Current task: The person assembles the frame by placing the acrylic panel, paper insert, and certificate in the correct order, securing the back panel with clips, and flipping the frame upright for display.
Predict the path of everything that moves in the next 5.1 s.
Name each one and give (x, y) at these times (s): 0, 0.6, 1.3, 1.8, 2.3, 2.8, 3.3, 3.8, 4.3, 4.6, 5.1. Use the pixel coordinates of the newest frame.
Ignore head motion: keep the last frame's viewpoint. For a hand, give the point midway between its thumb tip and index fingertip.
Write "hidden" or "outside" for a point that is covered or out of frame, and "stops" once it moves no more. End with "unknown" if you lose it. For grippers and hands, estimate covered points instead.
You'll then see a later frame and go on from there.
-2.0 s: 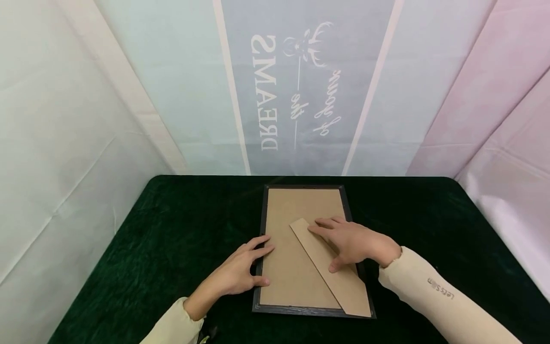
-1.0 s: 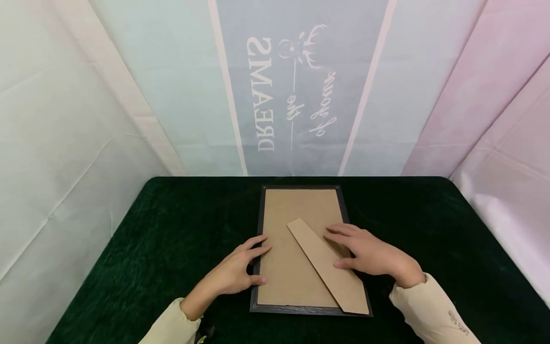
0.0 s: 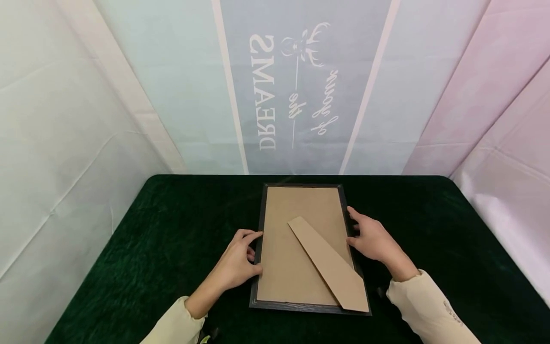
left hand: (267, 253) (264, 254) (252, 242) (248, 244) (306, 285) (315, 288) (314, 256) (310, 226) stops
right hand: (353, 223) (353, 224) (343, 229) (341, 239) (341, 239) unknown

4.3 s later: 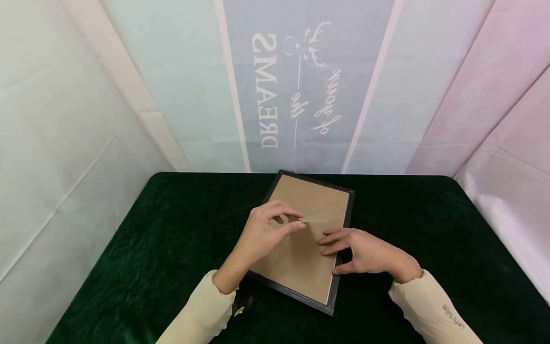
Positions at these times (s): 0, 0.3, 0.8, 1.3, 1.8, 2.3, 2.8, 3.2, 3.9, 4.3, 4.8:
left hand: (309, 224) (308, 223) (309, 224) (309, 226) (309, 228) (309, 229) (316, 257) (319, 291) (299, 247) (257, 223) (258, 224)
right hand: (331, 267) (331, 267) (330, 267) (331, 266) (330, 267) (330, 267) (337, 248) (344, 230) (352, 222) stops

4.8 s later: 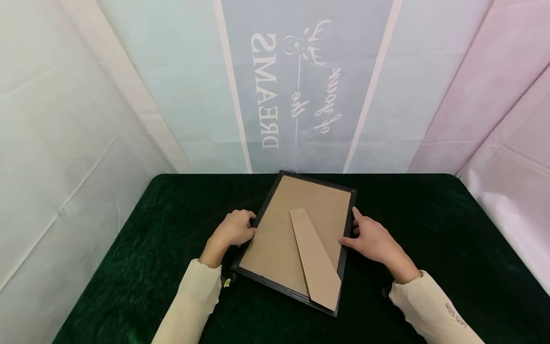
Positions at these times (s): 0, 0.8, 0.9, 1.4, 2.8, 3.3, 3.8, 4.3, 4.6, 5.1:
black picture frame with brown backing and stand: (303, 237) (305, 223) stops
left hand: (260, 224) (264, 228) (265, 227) (269, 229) (268, 229) (270, 230) stops
right hand: (351, 224) (352, 220) (352, 221) (330, 236) (295, 272) stops

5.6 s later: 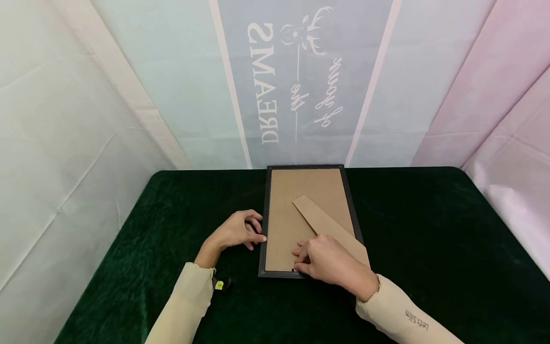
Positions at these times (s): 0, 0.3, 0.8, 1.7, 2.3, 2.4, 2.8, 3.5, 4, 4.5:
right hand: (298, 270) (298, 270) (298, 269) (297, 268) (299, 269) (299, 269) (299, 270) (349, 190) stops

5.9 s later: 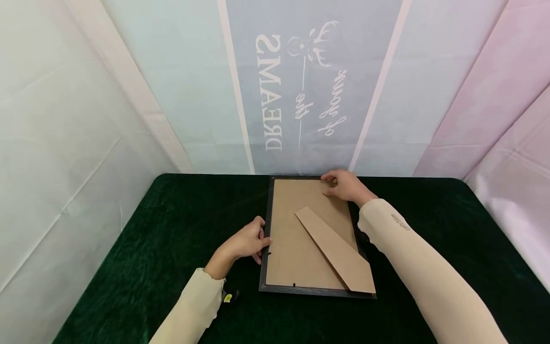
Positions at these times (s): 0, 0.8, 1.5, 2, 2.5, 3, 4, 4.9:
right hand: (327, 185) (326, 186) (327, 187) (296, 189) (281, 188) (279, 191) (287, 196) (318, 233)

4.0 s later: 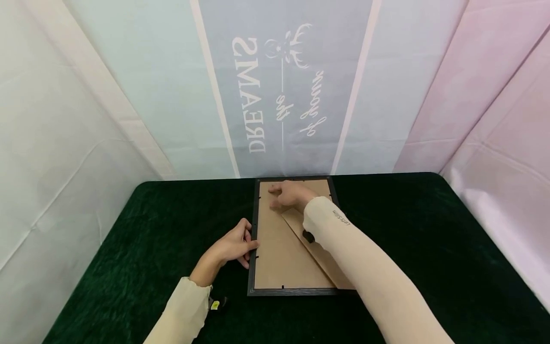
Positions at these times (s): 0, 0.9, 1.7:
right hand: (272, 197) (304, 232) unknown

